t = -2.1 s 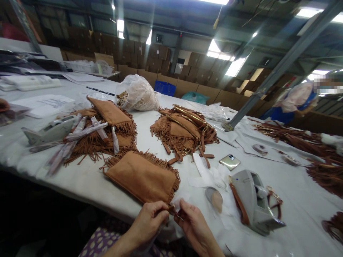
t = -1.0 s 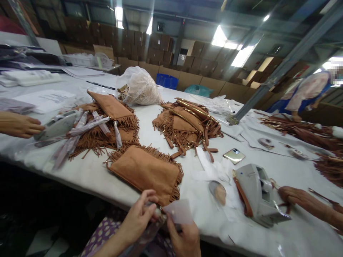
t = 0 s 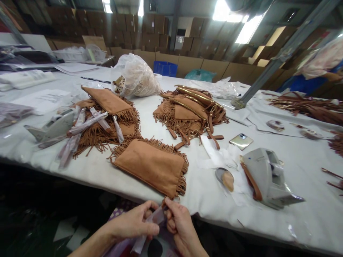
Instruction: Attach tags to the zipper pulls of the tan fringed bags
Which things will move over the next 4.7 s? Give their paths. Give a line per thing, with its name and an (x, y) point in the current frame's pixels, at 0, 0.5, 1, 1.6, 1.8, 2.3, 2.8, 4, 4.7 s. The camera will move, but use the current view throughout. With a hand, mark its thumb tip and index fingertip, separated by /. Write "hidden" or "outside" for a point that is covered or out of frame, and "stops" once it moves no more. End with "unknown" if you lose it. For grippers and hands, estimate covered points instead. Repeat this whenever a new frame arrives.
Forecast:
translucent plastic sleeve: (150, 227) (152, 227) (152, 231) (155, 223) (159, 219) (160, 231) (158, 224) (154, 221) (152, 219)
left hand: (155, 231)/(160, 216) (164, 209)/(162, 223) (161, 213)/(157, 225) (163, 199)/(163, 211) (165, 196)/(166, 204) (169, 213)/(167, 208) (166, 204)/(157, 209) (162, 202)/(161, 209) (158, 199)/(157, 206)
right hand: (167, 196)/(168, 209) (167, 198)/(168, 211) (166, 196)/(170, 213) (174, 201)/(168, 192) (174, 201)/(169, 194) (174, 201)/(169, 195) (174, 203)/(169, 199) (163, 198)/(164, 215) (160, 198)/(162, 213)

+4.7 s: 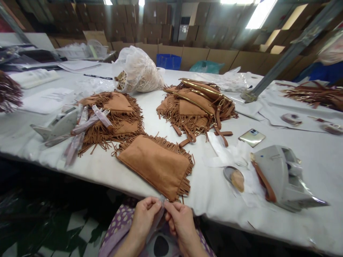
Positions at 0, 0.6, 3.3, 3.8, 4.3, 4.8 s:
translucent plastic sleeve: (157, 220) (161, 217) hidden (165, 214) (157, 213) (159, 209)
left hand: (163, 200)/(162, 207) (162, 210)/(167, 204) unknown
right hand: (165, 199)/(167, 214) (164, 201)/(165, 213) outside/(340, 214) (297, 233)/(294, 236) (164, 208)/(167, 219) (162, 202)/(168, 216)

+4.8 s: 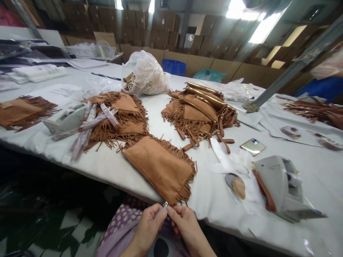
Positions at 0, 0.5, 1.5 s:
left hand: (166, 207)/(163, 219) (167, 212)/(168, 213) (168, 211)/(165, 212)
right hand: (167, 203)/(171, 218) (167, 205)/(171, 219) (172, 214)/(175, 202)

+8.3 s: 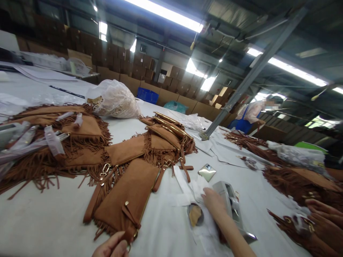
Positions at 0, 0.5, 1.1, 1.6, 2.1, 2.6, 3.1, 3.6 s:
tan fringed bag: hidden hidden (128, 191) (127, 192) (126, 199) stops
translucent plastic sleeve: (197, 191) (184, 193) (158, 208) (137, 240) (137, 250) outside outside outside
right hand: (203, 192)/(202, 195) (187, 188)/(187, 190) (158, 211)/(159, 220) outside outside (140, 255)/(136, 255) (144, 256)/outside (154, 236)/(153, 243)

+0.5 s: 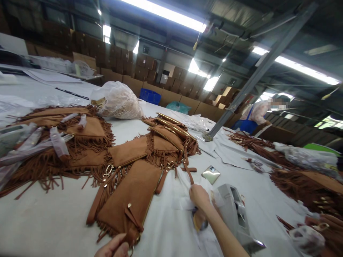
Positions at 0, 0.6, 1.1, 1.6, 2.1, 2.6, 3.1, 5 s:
tan fringed bag: hidden (131, 194) (130, 195) (128, 202) (129, 202) (128, 201) (131, 201) (128, 199)
translucent plastic sleeve: (187, 196) (161, 211) (140, 245) (139, 256) outside outside outside outside
right hand: (190, 191)/(190, 193) (161, 215)/(162, 224) outside outside outside outside (157, 242)/(156, 249) outside

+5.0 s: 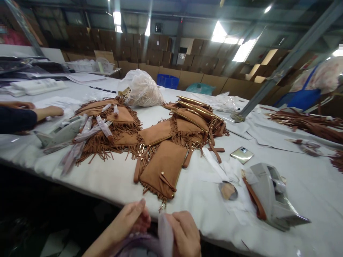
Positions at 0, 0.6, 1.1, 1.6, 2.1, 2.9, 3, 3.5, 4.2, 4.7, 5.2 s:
translucent plastic sleeve: (165, 234) (132, 248) (136, 248) (144, 229) (161, 206) (149, 230) (154, 220) (147, 230) (148, 225) (148, 224) (151, 221)
left hand: (147, 201)/(151, 219) (134, 242)/(132, 249) (140, 227)/(135, 237) (148, 212)/(146, 222) (159, 198)/(160, 204) (162, 197)/(160, 200) (162, 204)/(160, 203) (157, 210)/(154, 218) (152, 203)/(150, 213) (154, 205)/(153, 213) (154, 214)/(160, 213)
right hand: (161, 225)/(157, 220) (164, 204)/(162, 207) (160, 199)/(160, 203) (162, 198)/(163, 203) (167, 198)/(166, 207) (161, 199)/(163, 210) (161, 199)/(163, 210) (166, 196)/(165, 200) (157, 202)/(156, 209) stops

